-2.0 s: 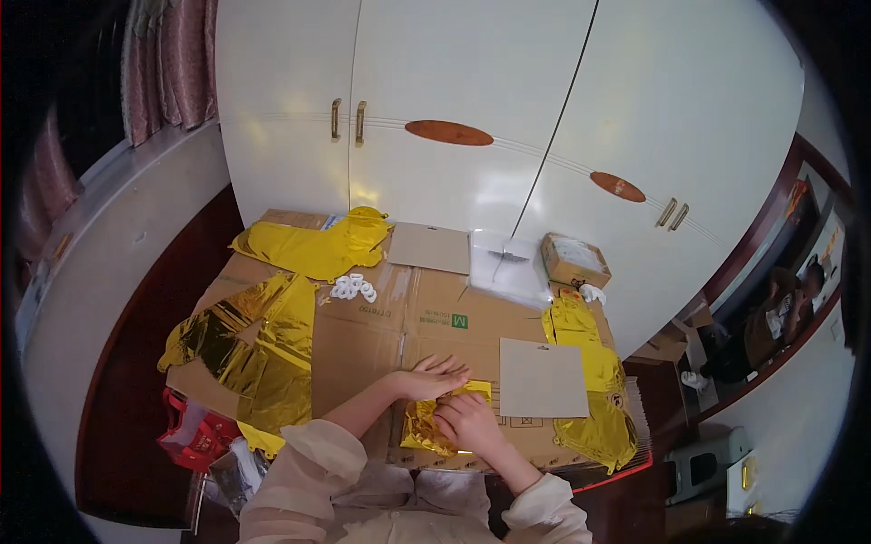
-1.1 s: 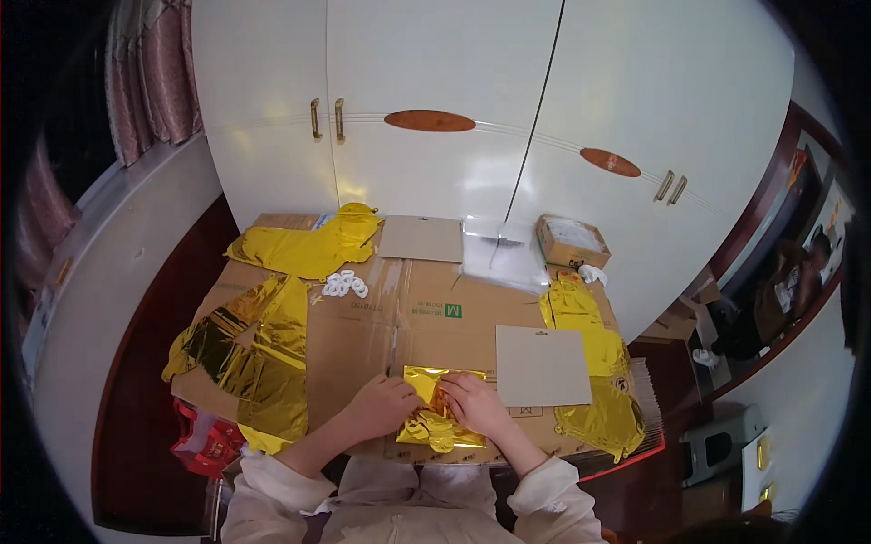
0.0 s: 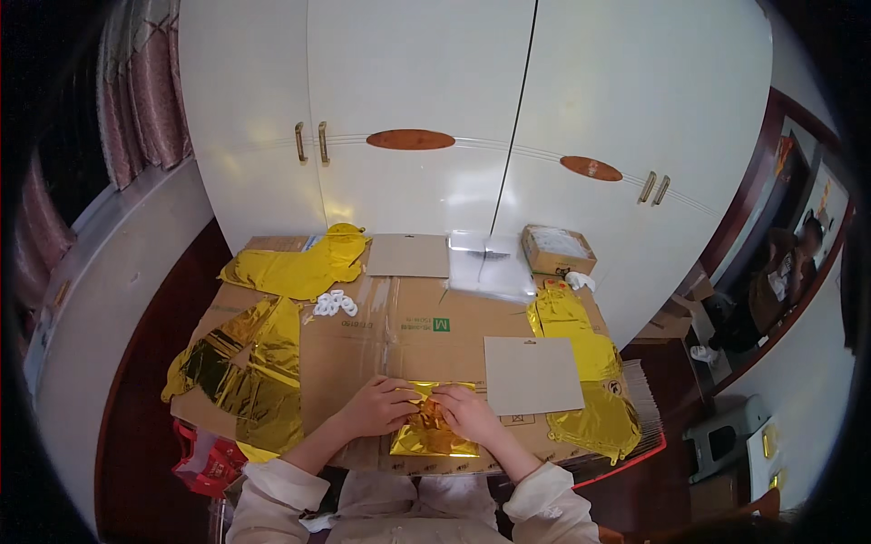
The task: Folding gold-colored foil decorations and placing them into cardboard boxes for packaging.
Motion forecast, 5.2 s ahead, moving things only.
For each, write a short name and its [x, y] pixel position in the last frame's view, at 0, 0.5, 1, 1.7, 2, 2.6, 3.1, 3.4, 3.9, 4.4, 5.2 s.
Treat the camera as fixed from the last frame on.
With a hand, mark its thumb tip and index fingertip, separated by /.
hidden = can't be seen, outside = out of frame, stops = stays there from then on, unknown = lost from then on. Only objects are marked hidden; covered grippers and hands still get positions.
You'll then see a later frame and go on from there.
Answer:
left hand: [406, 416]/[410, 411] [409, 416]/[408, 411] [411, 412]/[416, 408] [416, 400]/[422, 392] [414, 398]/[422, 390] [414, 397]/[425, 389] [426, 412]/[425, 383] [422, 413]/[412, 388] [429, 474]/[416, 429] stops

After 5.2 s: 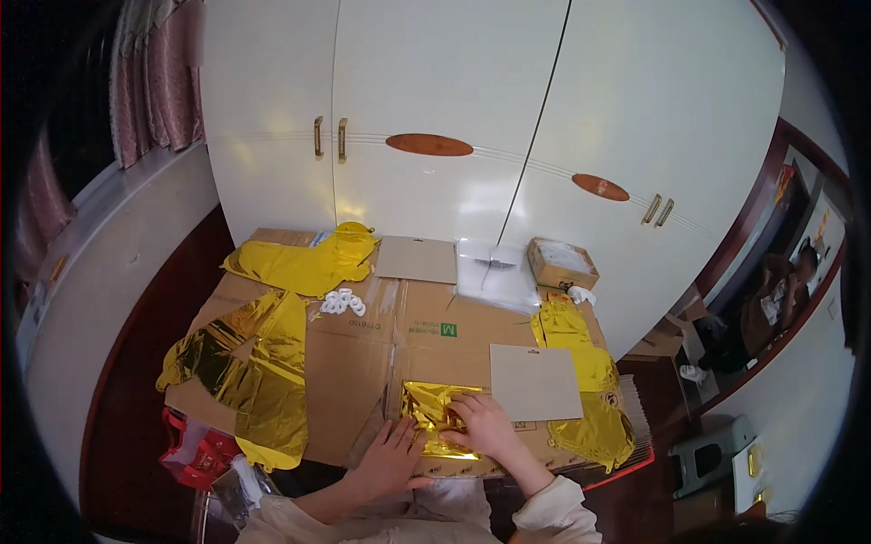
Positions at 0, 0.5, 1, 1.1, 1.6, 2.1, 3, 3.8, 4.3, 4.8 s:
left hand: [432, 481]/[421, 434] [430, 475]/[418, 433] [423, 420]/[415, 382] [423, 418]/[416, 379] [428, 414]/[431, 391] [439, 400]/[436, 394] [449, 445]/[439, 412] [440, 452]/[430, 410] [442, 467]/[429, 414] [422, 424]/[411, 387]
right hand: [445, 433]/[454, 405] [440, 433]/[448, 407] [439, 433]/[447, 407] [441, 430]/[447, 406] [447, 423]/[447, 407] [451, 418]/[451, 401] [450, 420]/[449, 401] [443, 430]/[444, 409] [437, 414]/[431, 389] [433, 419]/[428, 389]

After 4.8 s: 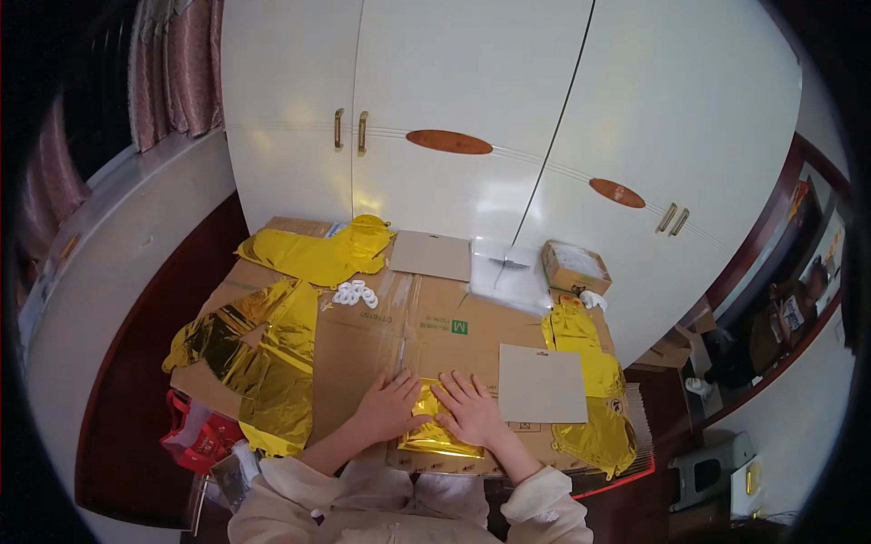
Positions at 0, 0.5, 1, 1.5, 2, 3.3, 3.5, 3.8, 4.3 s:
folded gold foil balloon: [442, 418] [440, 419] [439, 426] [444, 428] [435, 445] [382, 424] [381, 431] [354, 422] [405, 454]
gray backing card with FALL print: [542, 385] [542, 385] [542, 385] [542, 385] [542, 385] [482, 410] [474, 405] [498, 393] [471, 438]
left hand: [427, 419]/[418, 382] [424, 417]/[423, 376] [428, 481]/[427, 442] [436, 498]/[439, 463] [422, 480]/[434, 459] [351, 436]/[363, 425] [345, 441]/[358, 431] [325, 436]/[339, 421] [373, 463]/[386, 453]
right hand: [438, 415]/[435, 385] [435, 420]/[435, 385] [431, 431]/[434, 393] [432, 437]/[425, 406] [443, 458]/[433, 427] [518, 379]/[520, 364] [510, 374]/[509, 360] [470, 437]/[461, 409] [506, 445]/[498, 421]

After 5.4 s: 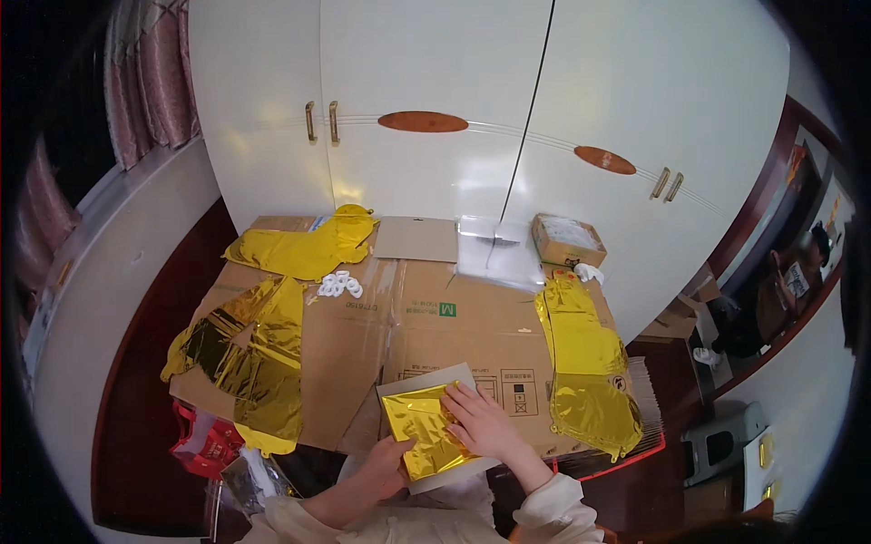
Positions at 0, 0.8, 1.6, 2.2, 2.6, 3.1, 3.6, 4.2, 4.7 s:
folded gold foil balloon: [431, 430] [426, 438] [385, 437] [395, 444] [397, 449] [393, 441] [404, 443] stops
gray backing card with FALL print: [437, 428] [434, 434] [392, 435] [399, 441] [402, 446] [398, 437] [409, 438] [416, 444] [416, 442]
clear plastic packaging bag: hidden hidden [490, 250] [491, 252] [486, 276] [479, 356] [481, 367] [466, 376] [460, 383]
left hand: [411, 438]/[424, 431] [397, 465]/[407, 468] [363, 468]/[369, 473] [383, 484]/[391, 485] [375, 487]/[381, 489] [378, 469]/[386, 465] [384, 476]/[391, 472] [391, 473]/[399, 469] [398, 474]/[405, 471]
right hand: [449, 427]/[446, 397] [440, 441]/[441, 404] [480, 302]/[479, 283] [503, 275]/[505, 274] [492, 303]/[500, 306] [489, 390]/[491, 378] [481, 400]/[485, 393] [464, 415]/[467, 411] [457, 424]/[463, 420]

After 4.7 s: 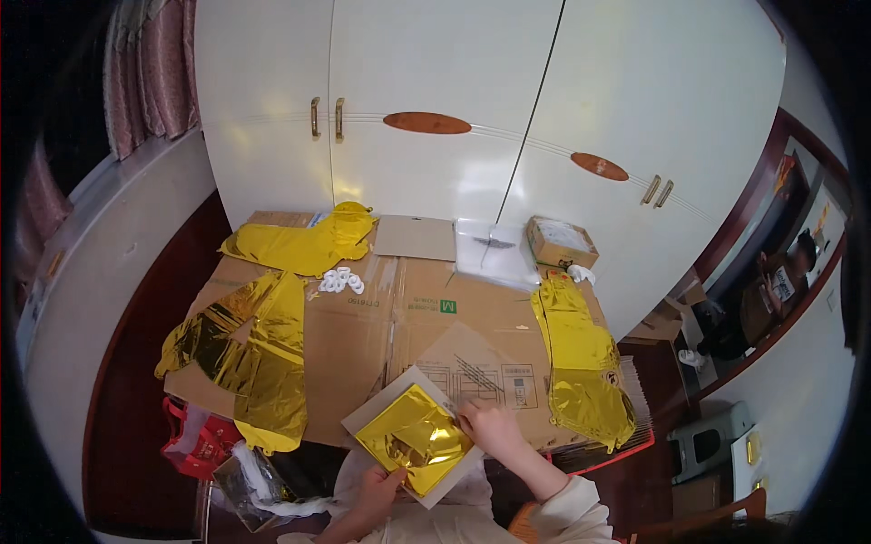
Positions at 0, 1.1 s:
clear plastic packaging bag: [464, 377] [425, 399]
right hand: [460, 418]/[466, 414] [421, 446]/[421, 441]

